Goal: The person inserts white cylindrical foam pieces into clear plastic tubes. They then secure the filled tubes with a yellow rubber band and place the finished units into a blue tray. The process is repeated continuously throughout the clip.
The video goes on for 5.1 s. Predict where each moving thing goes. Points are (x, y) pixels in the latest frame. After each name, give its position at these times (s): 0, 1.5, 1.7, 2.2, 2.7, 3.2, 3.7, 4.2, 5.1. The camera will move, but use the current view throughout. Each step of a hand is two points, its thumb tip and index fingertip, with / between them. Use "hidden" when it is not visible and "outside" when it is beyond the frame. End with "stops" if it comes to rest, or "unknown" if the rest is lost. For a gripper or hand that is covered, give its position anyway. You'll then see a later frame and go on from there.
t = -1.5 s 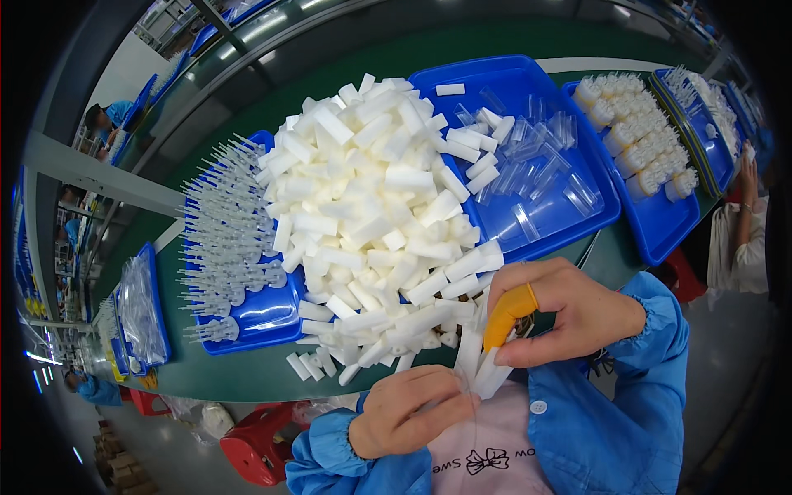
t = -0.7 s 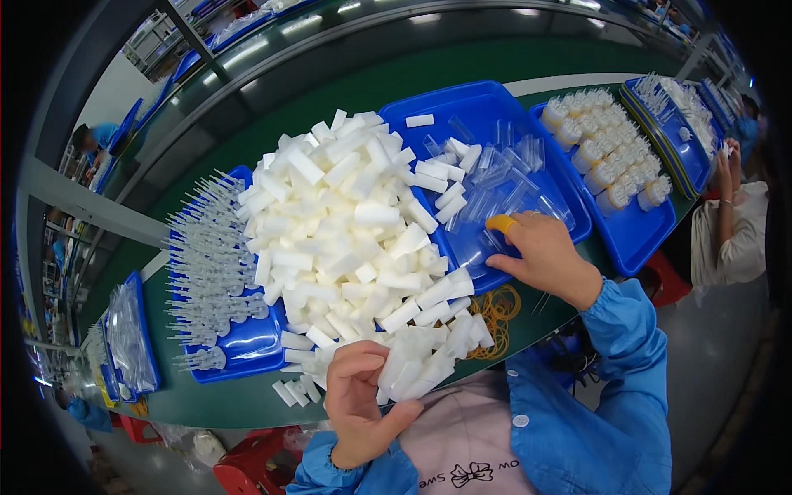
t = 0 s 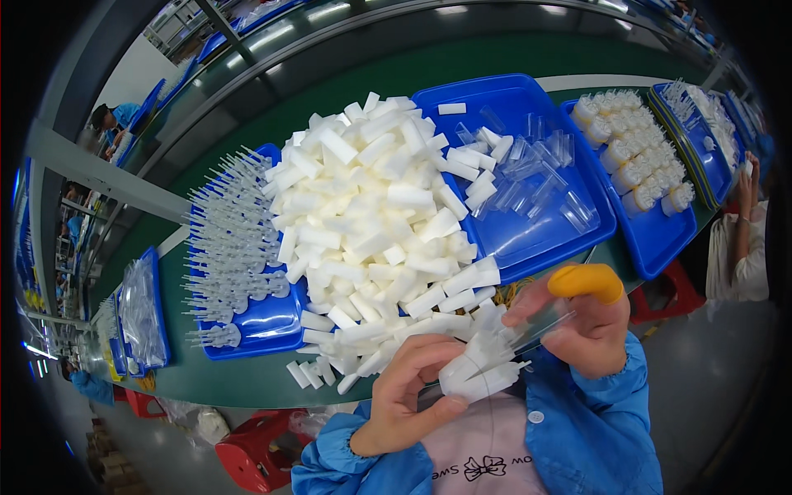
bundle of white foam pieces on a plastic holder: (479, 365) (459, 361) (462, 354) (467, 376) (452, 355) (437, 354) (436, 351) (471, 354) (474, 350)
clear plastic tube: (542, 327) (512, 358) (510, 350) (498, 371) hidden hidden hidden hidden hidden
clear plastic tube: hidden hidden hidden hidden hidden hidden (523, 226) (523, 309) (512, 318)
left hand: (464, 403)/(459, 346) (464, 398)/(431, 348) (453, 396)/(426, 344) (455, 413)/(431, 374) (435, 394)/(412, 351) (417, 392)/(395, 346) (416, 389)/(395, 346) (459, 400)/(430, 371) (468, 391)/(460, 381)
right hand: (548, 345)/(548, 278) (535, 359)/(534, 332) (534, 358)/(534, 331) (513, 386)/(519, 361) (517, 309)/(517, 276) (517, 237)/(509, 221) (522, 243)/(525, 225) (539, 292)/(533, 279) (523, 290)/(521, 289)

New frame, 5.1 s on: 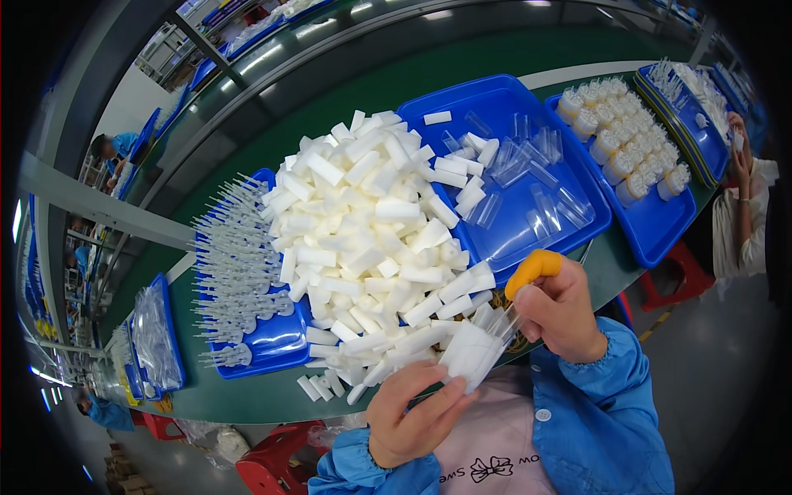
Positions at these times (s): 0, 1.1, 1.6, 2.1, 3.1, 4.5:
bundle of white foam pieces on a plastic holder: (471, 354) (461, 339) (466, 351) (462, 347) (476, 347) (473, 335)
clear plastic tube: (505, 321) (500, 323) (489, 359) (477, 355) hidden hidden
clear plastic tube: (547, 210) (547, 210) (547, 210) (547, 210) (526, 294) (513, 321)
left hand: (470, 395)/(458, 386) (450, 376)/(427, 346) (452, 393)/(427, 346) (454, 388)/(427, 348) (465, 390)/(436, 363) (456, 372)/(434, 322)
right hand: (513, 292)/(512, 292) (522, 314)/(515, 295) (506, 364)/(518, 339) (496, 348)/(500, 322) (535, 306)/(530, 256) (538, 325)/(542, 297)

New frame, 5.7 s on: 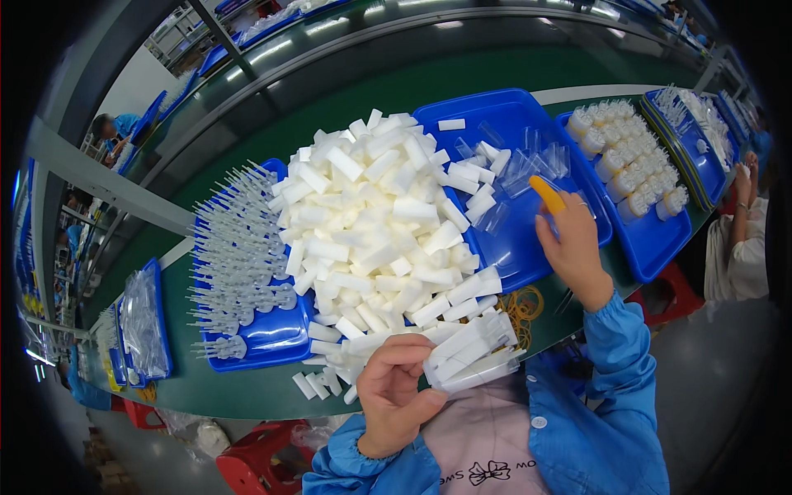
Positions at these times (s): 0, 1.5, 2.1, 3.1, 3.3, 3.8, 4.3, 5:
bundle of white foam pieces on a plastic holder: (470, 355) (475, 329) (493, 361) (471, 337) (477, 342) (484, 347) (494, 342) (504, 393)
clear plastic tube: hidden (525, 311) (518, 355) hidden hidden hidden hidden hidden
clear plastic tube: hidden (574, 210) (574, 210) (560, 260) (556, 272) (542, 311) (549, 305) (515, 356)
left hand: (447, 396)/(425, 350) (468, 374)/(449, 334) (481, 403)/(457, 356) (451, 382)/(428, 337) (462, 384)/(434, 344) (476, 389)/(453, 366) (479, 386)/(483, 350) (495, 394)/(510, 357)
right hand: (544, 223)/(544, 200) (543, 313)/(545, 282) (524, 369)/(536, 345) (561, 219)/(568, 203) (569, 272)/(566, 231) (554, 324)/(559, 288) (549, 316)/(554, 283) (519, 378)/(508, 333)

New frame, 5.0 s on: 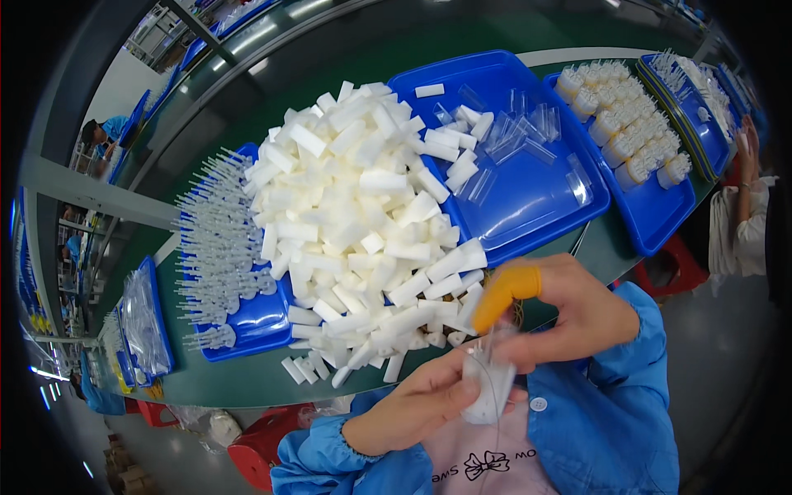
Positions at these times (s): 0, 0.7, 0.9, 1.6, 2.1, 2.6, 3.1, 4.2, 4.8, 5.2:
bundle of white foam pieces on a plastic holder: (488, 381) (478, 413) (467, 410) (371, 384) (431, 396) (512, 404) (417, 409) (427, 373) (469, 363) (485, 366)
yellow rubber band: hidden hidden hidden hidden (533, 302) (527, 384) hidden (430, 389) (466, 376) (479, 372)
metal tweezers: (578, 241) (578, 241) (578, 241) (578, 241) (578, 241) (578, 241) (578, 241) (566, 264) (609, 266) (585, 308)
left hand: (474, 385)/(498, 339) (477, 424)/(508, 390) (496, 432)/(513, 385) (374, 410)/(388, 375) (467, 431)/(463, 334) (517, 415)/(518, 385) (457, 453)/(446, 400) (419, 396)/(450, 333) (474, 387)/(480, 315) (500, 388)/(490, 317)
right hand: (502, 367)/(489, 315) (487, 430)/(469, 437) (481, 439)/(455, 445) (520, 319)/(525, 305) (544, 306)/(551, 295) (536, 377)/(527, 367) (547, 449)/(525, 442) (583, 263)/(583, 253) (591, 265)/(590, 257) (568, 328)/(553, 318)

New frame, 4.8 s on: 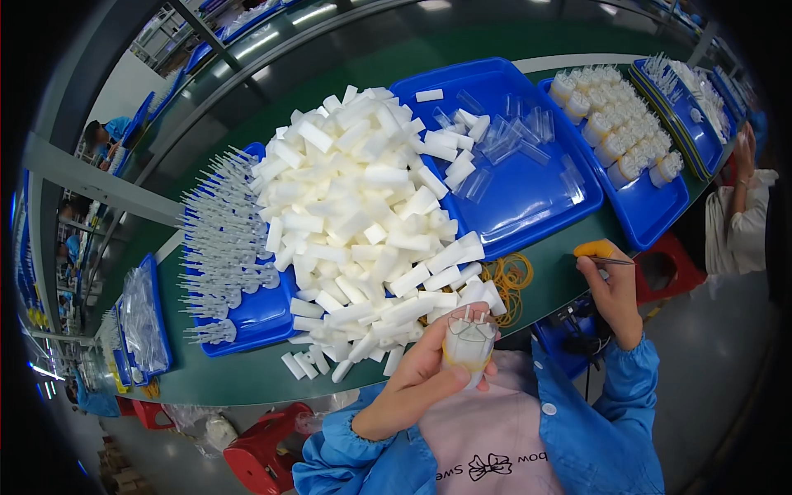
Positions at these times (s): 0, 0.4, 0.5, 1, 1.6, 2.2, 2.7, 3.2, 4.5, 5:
bundle of white foam pieces on a plastic holder: (468, 349) (484, 354) (484, 355) (483, 353) (482, 349) (488, 344) (456, 361) (458, 358) (472, 345) (480, 352)
yellow rubber band: (465, 363) (478, 360) (478, 360) (477, 359) (476, 357) (483, 359) hidden hidden (462, 353) (470, 359)
metal tweezers: (604, 260) (579, 292) (576, 287) (566, 291) (571, 287) (563, 297) (580, 328) (573, 351) (584, 299) (582, 340)
left hand: (473, 371)/(478, 304) (499, 375)/(488, 307) (499, 377)/(488, 309) (498, 375)/(483, 310) (502, 368)/(482, 302) (490, 363)/(486, 311) (466, 355)/(450, 334) (460, 354)/(455, 322) (464, 347)/(469, 307) (487, 364)/(486, 314)
right hand: (585, 259)/(584, 251) (563, 312)/(548, 303) (559, 306)/(542, 300) (541, 319)/(528, 304) (551, 304)/(536, 295) (530, 327)/(526, 314) (534, 351)/(529, 340) (517, 358)/(520, 345) (549, 320)/(545, 311) (529, 365)/(529, 346)

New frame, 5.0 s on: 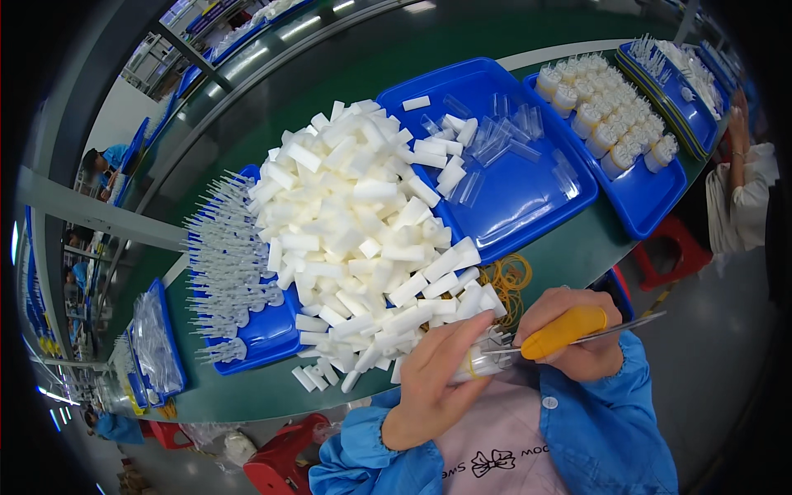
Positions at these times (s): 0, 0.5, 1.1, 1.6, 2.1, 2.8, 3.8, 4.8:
bundle of white foam pieces on a plastic holder: (481, 355) (481, 358) (477, 353) (491, 366) (452, 352) (465, 352) (469, 340) (462, 338)
yellow rubber band: (471, 363) (472, 363) (471, 359) (487, 368) (453, 369) (466, 349) (466, 337) (462, 335)
metal tweezers: (579, 338) (585, 337) (592, 298) (602, 349) (594, 281) (580, 224) stops
left hand: (490, 366)/(484, 317) (491, 374)/(493, 313) (492, 368)/(489, 308) (507, 388)/(517, 327) (449, 374)/(465, 308) (428, 332)/(485, 311) (462, 350)/(479, 307) (442, 342)/(480, 306)
right hand: (529, 366)/(527, 347) (541, 354)/(536, 339) (567, 322)/(556, 307) (561, 380)/(549, 358) (593, 250)/(587, 239) (488, 397)/(481, 316) (476, 382)/(459, 306) (471, 385)/(458, 301)

